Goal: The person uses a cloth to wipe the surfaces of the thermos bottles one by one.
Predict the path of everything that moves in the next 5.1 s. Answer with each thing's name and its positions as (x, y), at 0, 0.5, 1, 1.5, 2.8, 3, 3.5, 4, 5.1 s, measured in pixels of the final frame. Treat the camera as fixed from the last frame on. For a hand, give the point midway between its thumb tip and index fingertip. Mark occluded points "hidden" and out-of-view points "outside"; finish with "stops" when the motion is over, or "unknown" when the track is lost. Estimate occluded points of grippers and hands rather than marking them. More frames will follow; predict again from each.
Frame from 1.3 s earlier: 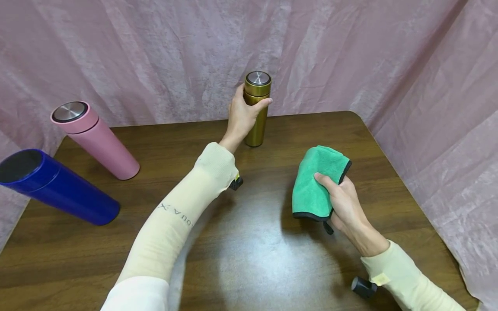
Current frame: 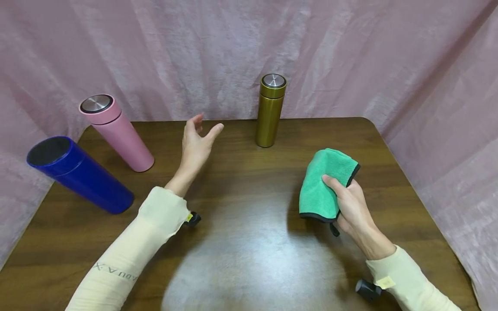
pink thermos bottle: (121, 136) (121, 136) (119, 135) (118, 134) (143, 135) (152, 136) (188, 144) (233, 162) (267, 175)
green cloth with black trim: (324, 185) (318, 185) (319, 186) (321, 187) (322, 187) (322, 187) (324, 186) (325, 185) (322, 151)
left hand: (210, 120) (160, 130) (124, 137) (112, 131) (141, 127) (153, 129) (190, 138) (234, 158) (266, 174)
right hand: (320, 172) (314, 173) (313, 174) (316, 175) (316, 174) (317, 174) (319, 174) (319, 172) (310, 132)

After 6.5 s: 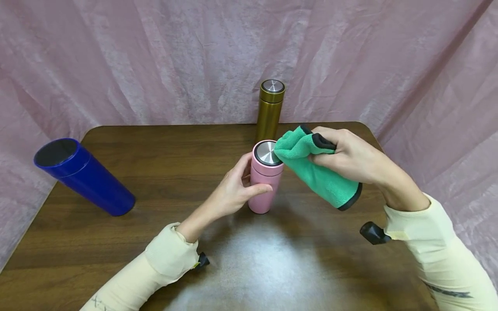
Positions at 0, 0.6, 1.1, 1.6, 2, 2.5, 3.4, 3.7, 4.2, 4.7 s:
green cloth with black trim: (315, 167) (316, 180) (304, 173) (291, 163) (287, 154) (290, 144) (316, 166) (319, 174) (318, 184) (308, 186)
right hand: (301, 154) (301, 168) (286, 160) (270, 149) (265, 142) (278, 135) (298, 155) (301, 162) (302, 171) (286, 170)

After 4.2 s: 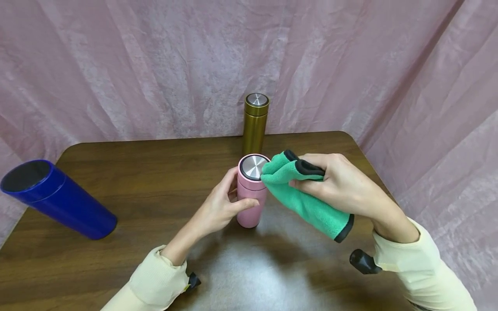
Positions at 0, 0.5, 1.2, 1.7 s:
green cloth with black trim: (304, 194) (294, 198) (271, 177) (270, 156)
right hand: (288, 183) (272, 182) (255, 165) (256, 148)

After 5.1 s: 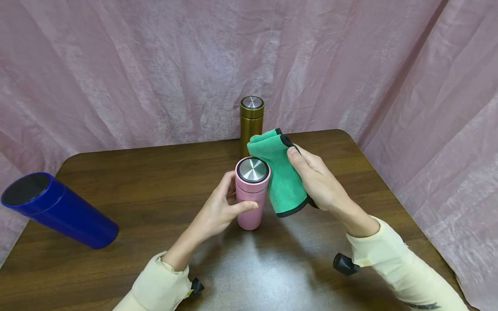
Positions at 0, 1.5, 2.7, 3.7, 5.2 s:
green cloth with black trim: (280, 173) (274, 222) (286, 212) (280, 228) (268, 235)
right hand: (279, 146) (263, 190) (285, 188) (273, 215) (263, 234)

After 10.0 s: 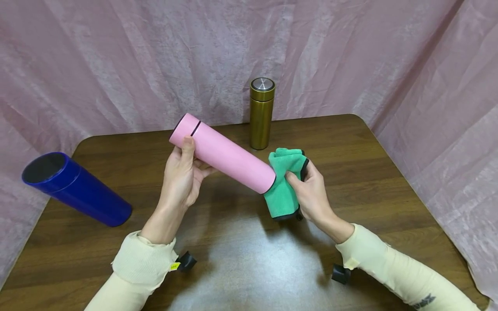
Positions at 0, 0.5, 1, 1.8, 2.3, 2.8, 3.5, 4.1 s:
pink thermos bottle: (223, 154) (220, 152) (219, 149) (213, 146) (215, 150) stops
green cloth with black trim: (284, 184) (278, 182) (270, 191) (270, 205) (276, 194) (281, 185) (277, 184) (271, 198)
left hand: (192, 134) (186, 134) (183, 132) (179, 133) (183, 136) stops
right hand: (284, 163) (276, 163) (269, 175) (269, 187) (276, 177) (280, 169) (272, 170) (267, 180)

